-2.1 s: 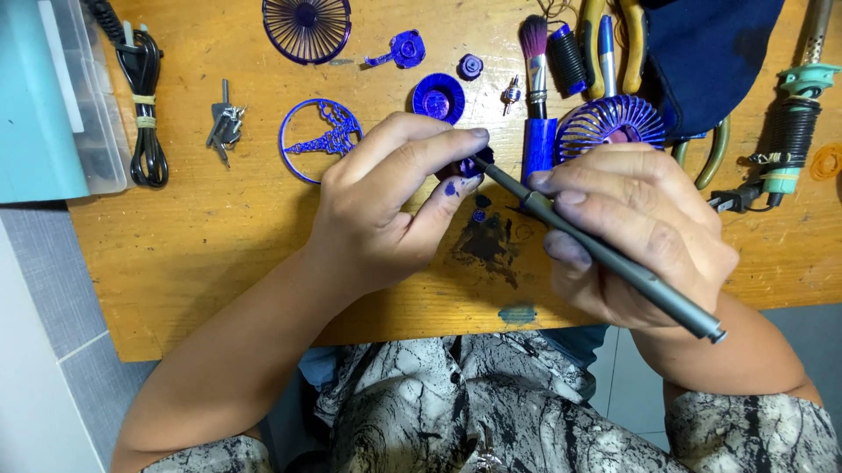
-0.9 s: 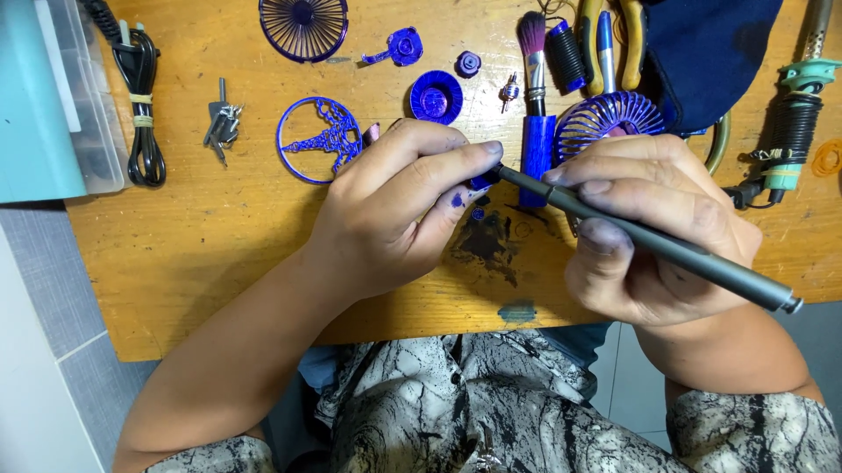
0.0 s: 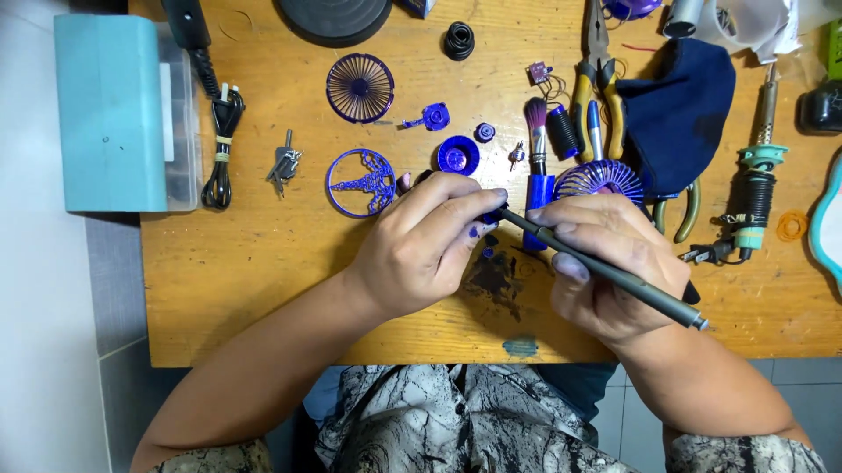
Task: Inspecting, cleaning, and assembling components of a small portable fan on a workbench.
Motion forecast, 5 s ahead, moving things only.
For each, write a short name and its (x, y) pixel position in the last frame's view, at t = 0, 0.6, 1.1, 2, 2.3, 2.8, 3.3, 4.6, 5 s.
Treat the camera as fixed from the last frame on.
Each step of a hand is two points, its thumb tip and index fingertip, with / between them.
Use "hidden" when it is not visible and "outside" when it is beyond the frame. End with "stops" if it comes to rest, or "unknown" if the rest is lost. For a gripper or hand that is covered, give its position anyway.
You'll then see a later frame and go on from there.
dark gray pen-style precision screwdriver: (600, 267) (594, 267) (594, 266) (596, 241) (587, 242) (581, 189) (548, 232) (523, 236) (524, 241)
small blue motor housing: (491, 214) (490, 212) (491, 213) (483, 191) (481, 191) (458, 171) (457, 269) (443, 187) (444, 193)
left hand: (466, 216)/(494, 195) (468, 216)/(495, 193) (465, 219)/(494, 193) (467, 198)/(483, 166) (469, 192)/(484, 170) (450, 192)/(453, 149) (448, 296)/(461, 241) (446, 209)/(429, 195) (445, 217)/(430, 202)
right hand: (568, 255)/(564, 231) (558, 256)/(557, 233) (564, 258)/(561, 231) (551, 243)/(652, 233) (543, 242)/(616, 245) (624, 201)/(644, 182) (524, 234)/(515, 222) (517, 241)/(506, 236) (516, 248)/(508, 238)

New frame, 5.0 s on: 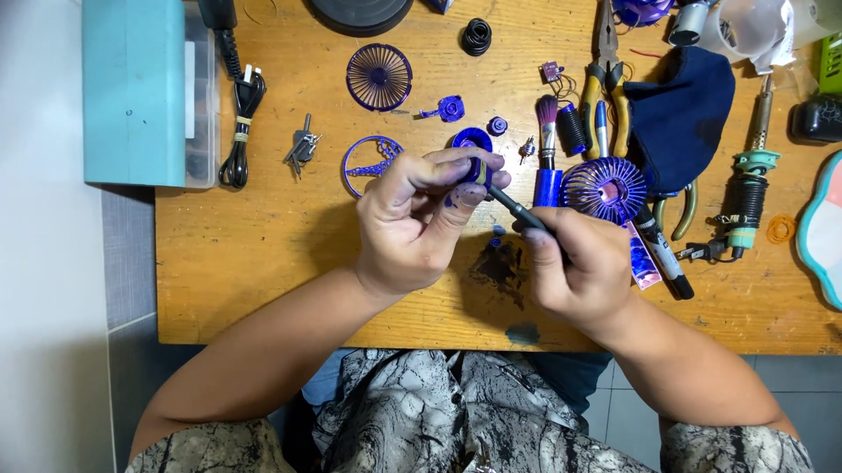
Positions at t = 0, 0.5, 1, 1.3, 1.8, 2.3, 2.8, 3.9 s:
dark gray pen-style precision screwdriver: (541, 227) (539, 229) (527, 222) (532, 223) (540, 223) (549, 225) (561, 235) (545, 238)
small blue motor housing: (476, 172) (476, 169) (498, 212) (504, 228) (486, 202) (466, 158) (474, 169) (478, 174)
left hand: (475, 195)/(462, 181) (474, 192)/(461, 180) (510, 242)/(449, 149) (515, 253)/(486, 192) (492, 216)/(499, 177) (453, 134)/(483, 152) (467, 142)/(489, 164) (472, 150)/(500, 170)
right hand: (534, 233)/(524, 224) (532, 230)/(516, 229) (525, 236)/(506, 209) (515, 240)/(488, 201) (531, 231)/(521, 207) (554, 252)/(543, 224) (571, 266)/(560, 225) (552, 263)/(542, 233)

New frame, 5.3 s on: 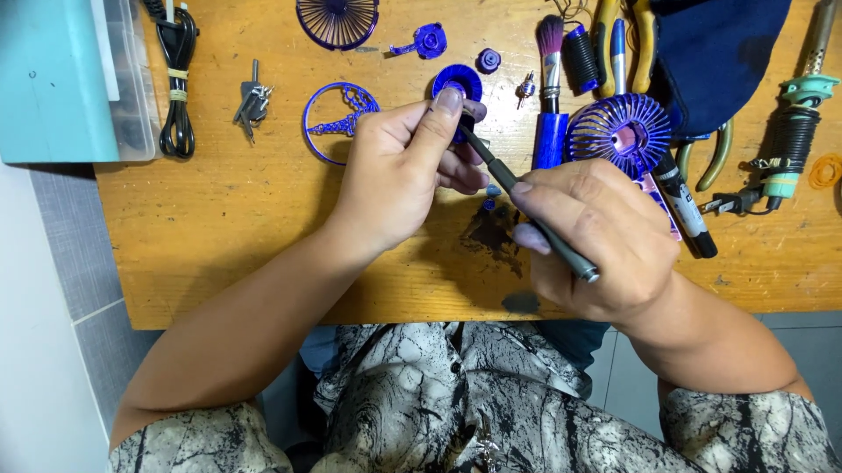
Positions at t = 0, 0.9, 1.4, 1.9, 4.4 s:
dark gray pen-style precision screwdriver: (528, 205) (539, 217) (568, 200) (534, 190) (494, 180)
small blue motor housing: (462, 127) (483, 145) (489, 150) (488, 181) hidden
left hand: (455, 100)/(483, 121) (479, 131)/(497, 150) (483, 151)/(502, 140) (471, 203)/(496, 171) (487, 189)/(500, 174)
right hand: (525, 221)/(519, 193) (527, 231)/(520, 201) (551, 210)/(534, 190) (528, 194)/(519, 182) (735, 127)/(757, 48)

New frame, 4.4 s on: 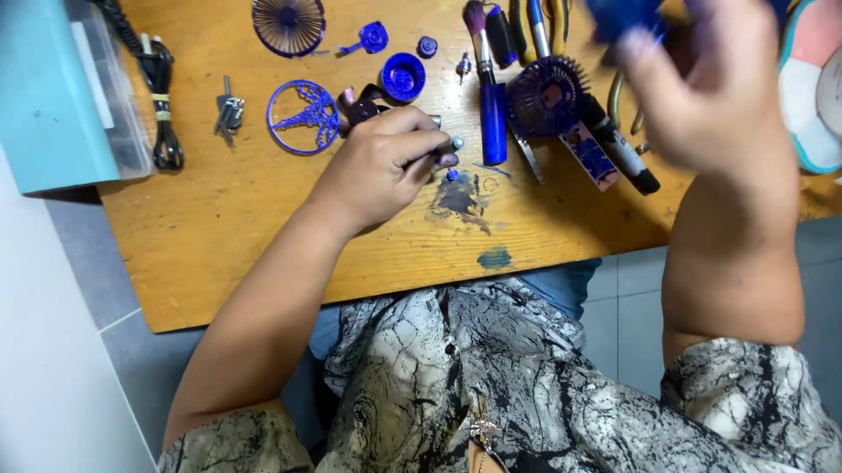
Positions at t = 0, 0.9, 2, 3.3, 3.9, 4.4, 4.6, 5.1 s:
dark gray pen-style precision screwdriver: (447, 146) (437, 159) (433, 135) (429, 139) (414, 123) (368, 98) (394, 102) (420, 118)
small blue motor housing: hidden hidden hidden hidden hidden (468, 157) (475, 156) (450, 158)
chunky blue block with two holes: (629, 18) (498, 144) (510, 138) (479, 187) (455, 191) (516, 191) (523, 192) (484, 194)
left hand: (443, 155)/(452, 140) (440, 156)/(450, 144) (427, 152)/(428, 149) (431, 157)/(423, 151) (435, 149)/(438, 140) (402, 132)/(420, 124) (418, 142)/(433, 140) (437, 152)/(440, 155)
right hand: (617, 60)/outside (514, 173)/(514, 99) (506, 178)/(517, 74) (486, 208)/(479, 165) (442, 174)/(454, 160) (464, 172)/(501, 157) (470, 176)/(511, 159) (446, 179)/(473, 163)

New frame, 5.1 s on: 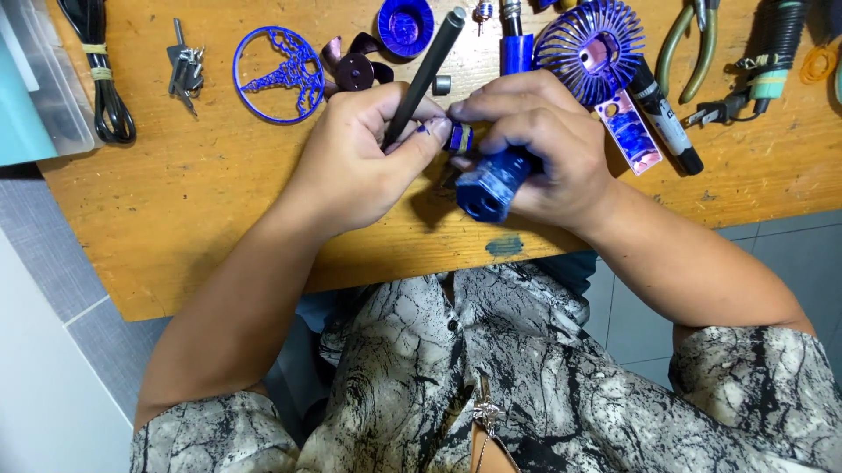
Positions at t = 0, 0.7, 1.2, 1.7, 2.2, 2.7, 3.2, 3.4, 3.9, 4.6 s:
dark gray pen-style precision screwdriver: (421, 83) (425, 91) (526, 196) (652, 114) (604, 122) (597, 98) (502, 157) (510, 195) (502, 230) (526, 161)
small blue motor housing: (458, 137) (436, 134) (420, 132) stops
chunky blue block with two holes: (497, 181) (525, 163) (509, 177) stops
bunch of metal screwdriver bits: (185, 70) (185, 70) (185, 70) (185, 70) (197, 61) (289, 139) (384, 182) (393, 183) (416, 189) (431, 180)
left hand: (442, 127)/(446, 130) (420, 116)/(394, 126) (458, 220)/(474, 182) (250, 151)/(258, 123) (224, 60)/(172, 53) (265, 149)/(311, 123) (362, 192)/(402, 154) (372, 196)/(401, 152) (406, 206)/(401, 170) (415, 210)/(423, 161)
right hand: (452, 162)/(486, 144) (505, 179)/(533, 130) (571, 203)/(545, 174) (722, 113)/(686, 86) (647, 118)/(616, 98) (610, 95)/(587, 82) (445, 170)/(440, 115) (449, 199)/(448, 147) (452, 223)/(456, 175) (488, 171)/(467, 138)

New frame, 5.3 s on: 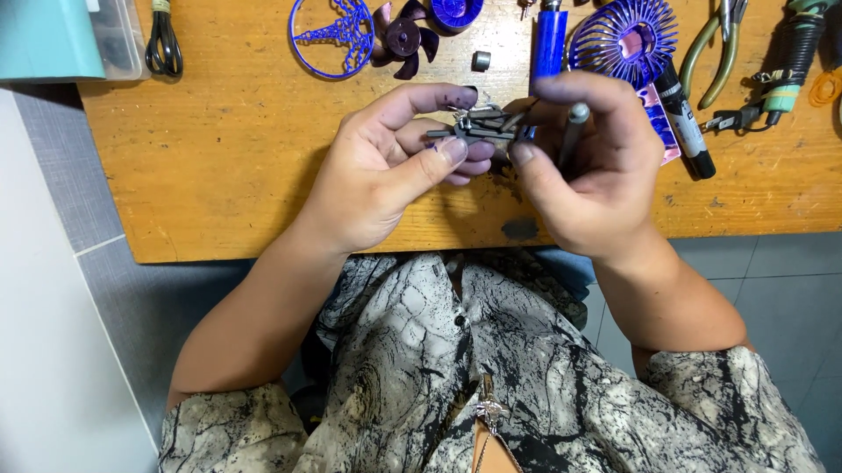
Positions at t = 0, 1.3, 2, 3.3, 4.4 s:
dark gray pen-style precision screwdriver: (570, 142) (527, 204) (654, 117) (647, 115) (595, 40)
bunch of metal screwdriver bits: (480, 126) (450, 127) outside outside outside
single thin screwdriver bit: hidden (484, 101) hidden (508, 126) (500, 66)
left hand: (459, 149)/(468, 99) (438, 151)/(437, 113) outside (492, 135)/(499, 126) (443, 130)/(447, 68)
right hand: (525, 145)/(548, 91) (511, 147)/(507, 139) (611, 96)/(610, 83) (717, 99)/(629, 99) (538, 53)/(545, 41)

